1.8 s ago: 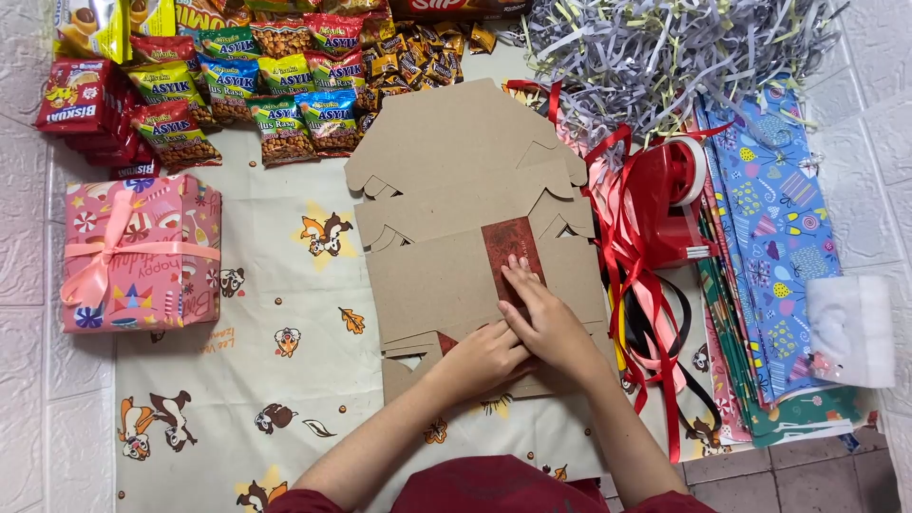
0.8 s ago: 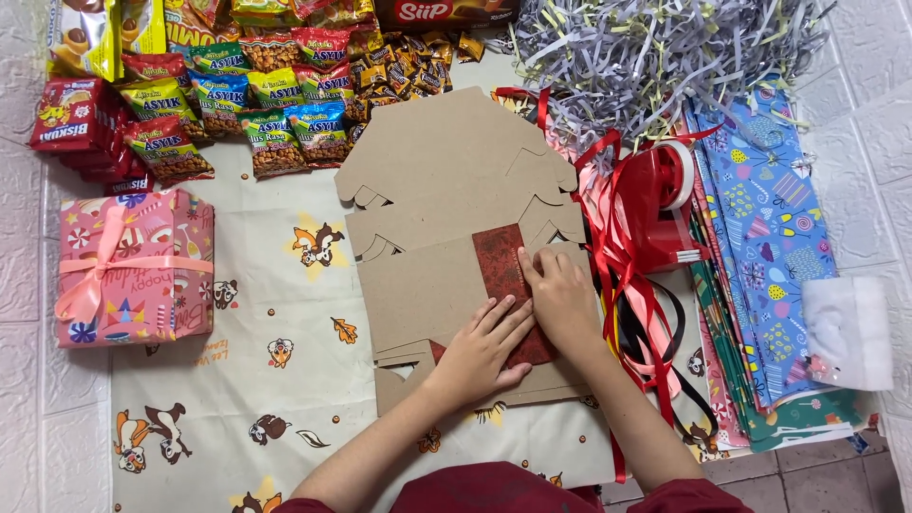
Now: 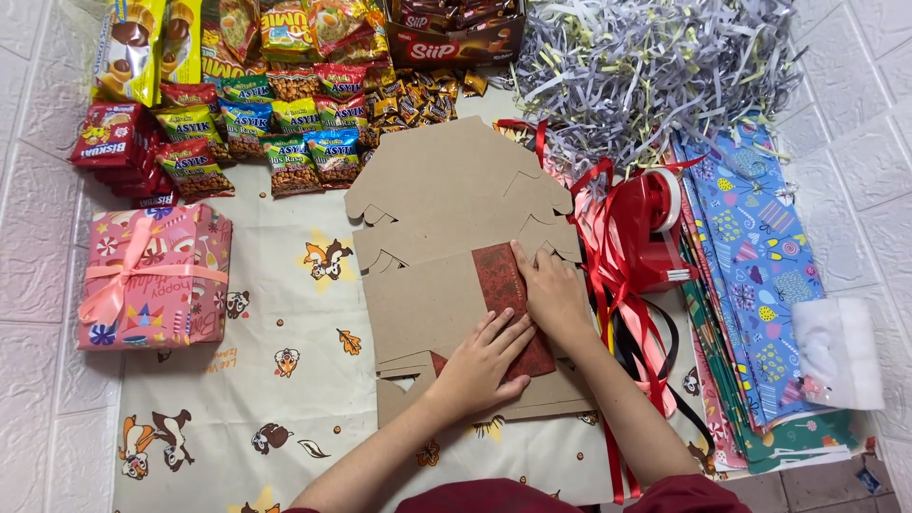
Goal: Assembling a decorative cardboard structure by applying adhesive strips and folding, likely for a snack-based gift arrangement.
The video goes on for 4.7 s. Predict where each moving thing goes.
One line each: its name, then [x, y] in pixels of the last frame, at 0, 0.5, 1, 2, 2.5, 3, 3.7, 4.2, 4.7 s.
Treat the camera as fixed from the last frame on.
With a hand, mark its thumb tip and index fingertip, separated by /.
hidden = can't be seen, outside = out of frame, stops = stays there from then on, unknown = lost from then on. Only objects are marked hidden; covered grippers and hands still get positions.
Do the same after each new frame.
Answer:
left hand: [530, 380]/[535, 331] [511, 254]/[519, 227] [514, 239]/[520, 207] [505, 244]/[521, 205] [505, 244]/[521, 206] [511, 240]/[519, 204] [504, 246]/[521, 208] [514, 246]/[520, 208] [513, 244]/[520, 208]
right hand: [541, 287]/[514, 244] [529, 280]/[516, 254] [527, 283]/[515, 256] [537, 315]/[525, 286] [540, 335]/[530, 304] [548, 354]/[535, 312] [562, 313]/[531, 272] [539, 294]/[518, 252] [537, 291]/[518, 248]

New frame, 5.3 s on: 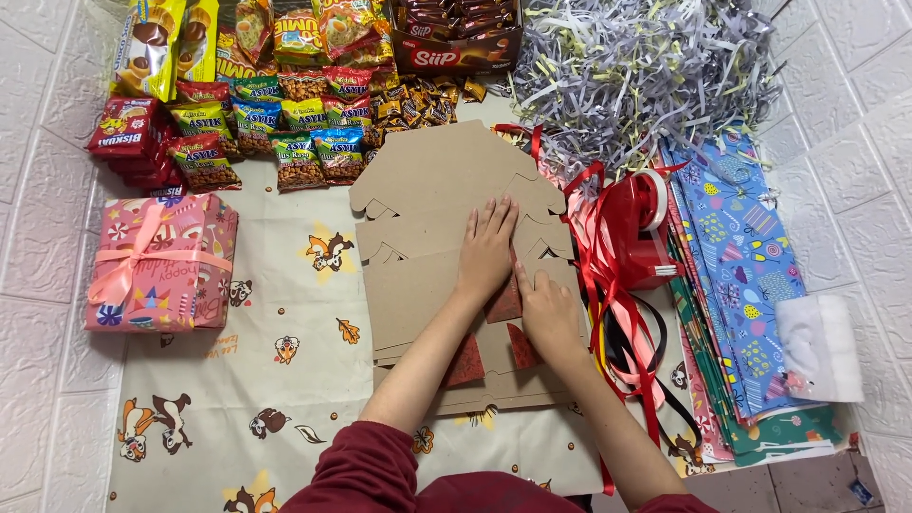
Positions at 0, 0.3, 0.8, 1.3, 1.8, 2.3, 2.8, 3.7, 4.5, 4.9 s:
left hand: [504, 242]/[516, 204] [501, 242]/[516, 205] [500, 241]/[516, 205] [500, 239]/[515, 204] [462, 200]/[476, 187] [366, 215]/[371, 207] [402, 256]/[390, 247] [405, 280]/[414, 229] [450, 279]/[436, 221] [448, 275]/[435, 222]
right hand: [536, 300]/[519, 267] [546, 324]/[526, 294] [550, 339]/[530, 310] [540, 306]/[531, 306] [465, 283]/[465, 246] [476, 274]/[478, 237] [476, 273]/[477, 238] [488, 286]/[432, 272] [482, 277]/[447, 258] [482, 279]/[444, 258]

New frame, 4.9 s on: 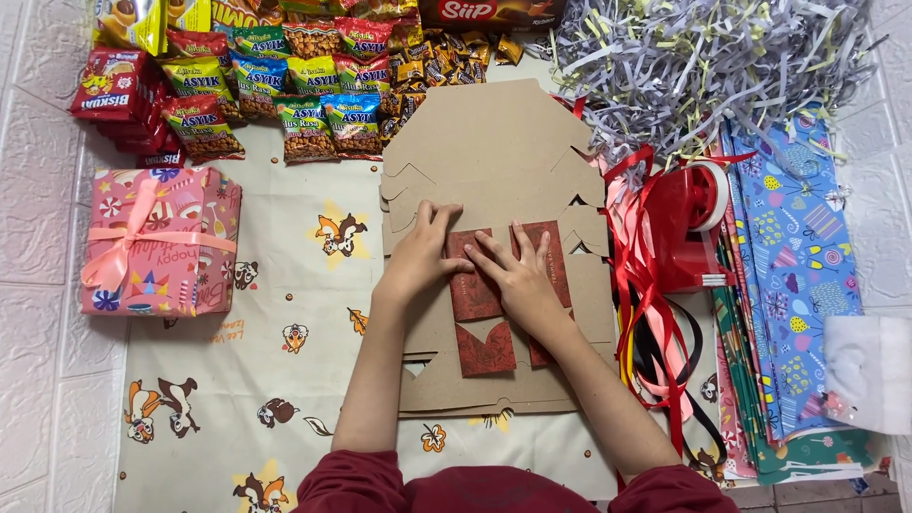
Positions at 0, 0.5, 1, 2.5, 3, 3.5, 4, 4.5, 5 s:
left hand: [469, 270]/[458, 210] [455, 248]/[447, 210] [455, 250]/[446, 211] [457, 256]/[447, 221] [445, 243]/[442, 223] [443, 238]/[442, 227] [468, 234]/[441, 221] stops
right hand: [505, 273]/[465, 250] [488, 271]/[464, 261] [469, 283]/[455, 269] [488, 316]/[465, 302] [480, 303]/[450, 251] [471, 290]/[451, 246] [463, 288]/[459, 260] [461, 317]/[454, 283] [465, 340]/[458, 307]

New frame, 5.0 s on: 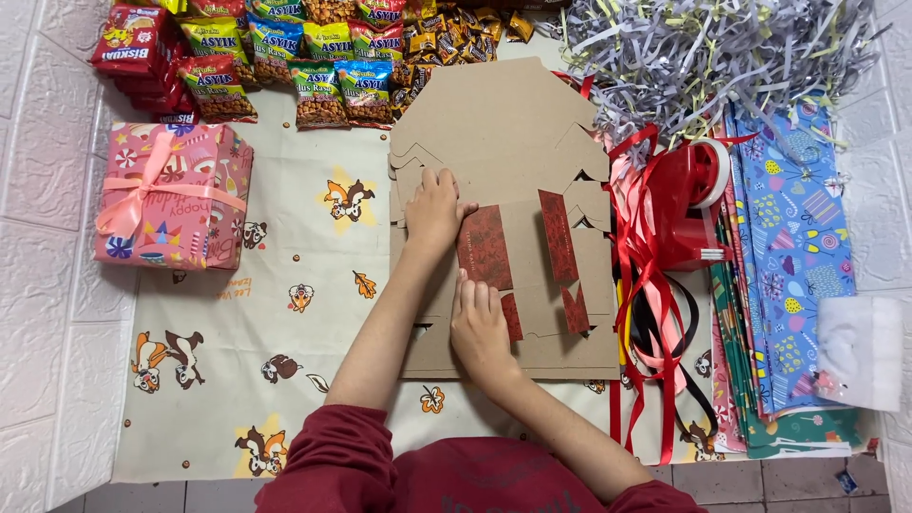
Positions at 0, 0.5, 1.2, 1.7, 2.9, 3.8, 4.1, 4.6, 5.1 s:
left hand: [475, 206]/[452, 194] [474, 208]/[451, 195] [465, 230]/[442, 218] [529, 251]/[543, 232] [532, 259]/[544, 228] [521, 262]/[525, 232] [522, 261]/[529, 201] [530, 257]/[537, 209] [530, 258]/[536, 208]
right hand: [467, 307]/[461, 274] [468, 328]/[465, 300] [573, 298]/[541, 264] [544, 297]/[524, 272] [579, 166]/[581, 157] [543, 252]/[530, 186] [547, 253]/[524, 192] [565, 235]/[542, 196] [567, 237]/[547, 199]

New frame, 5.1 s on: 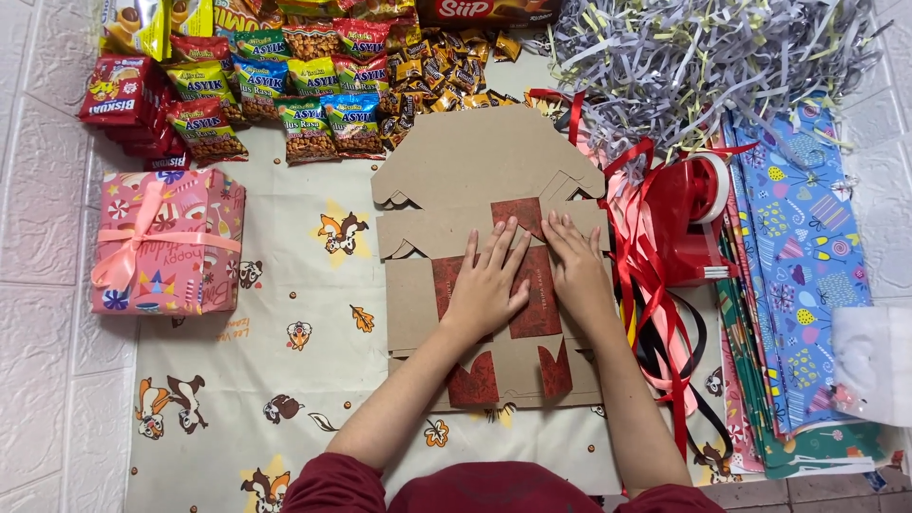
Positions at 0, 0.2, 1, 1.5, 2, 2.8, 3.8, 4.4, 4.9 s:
left hand: [527, 283]/[529, 233] [528, 283]/[531, 233] [528, 282]/[536, 236] [528, 282]/[535, 237] [525, 285]/[527, 238] [525, 280]/[519, 233] [416, 258]/[420, 223] [406, 254]/[376, 224] [445, 259]/[426, 210]
right hand: [565, 259]/[541, 222] [565, 257]/[541, 226] [558, 248]/[538, 211] [556, 249]/[540, 203] [536, 235]/[537, 204] [548, 281]/[541, 245] [488, 238]/[493, 207] stops

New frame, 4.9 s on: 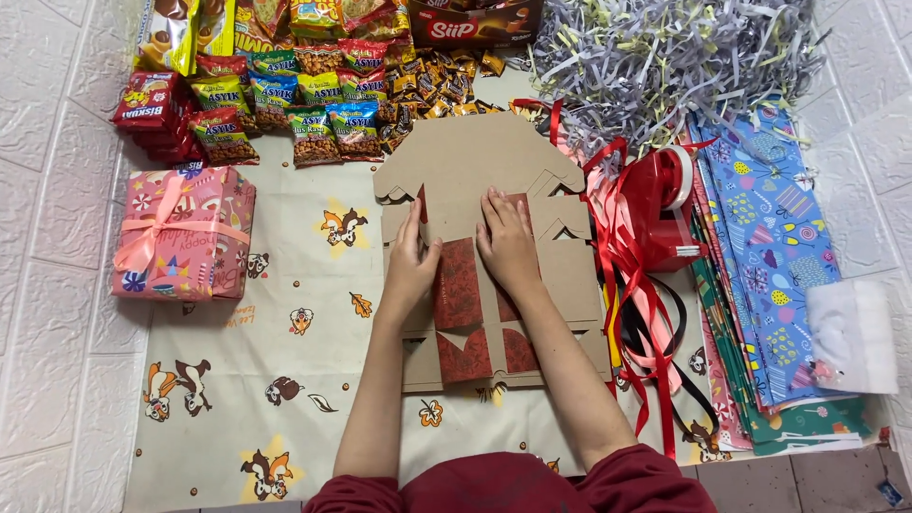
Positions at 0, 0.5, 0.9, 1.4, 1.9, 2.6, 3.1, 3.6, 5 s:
left hand: [435, 239]/[417, 195] [462, 253]/[451, 214] [420, 219]/[409, 189] [432, 222]/[380, 163] [431, 223]/[381, 162] [429, 215]/[385, 168] [429, 215]/[387, 168] [429, 215]/[386, 166] [428, 212]/[374, 162]
right hand: [479, 226]/[481, 197] [480, 230]/[470, 193] [474, 229]/[456, 211] [466, 235]/[443, 216] [453, 249]/[427, 238] [454, 246]/[429, 241] [475, 236]/[435, 234] [478, 224]/[427, 232] [459, 263]/[433, 247]

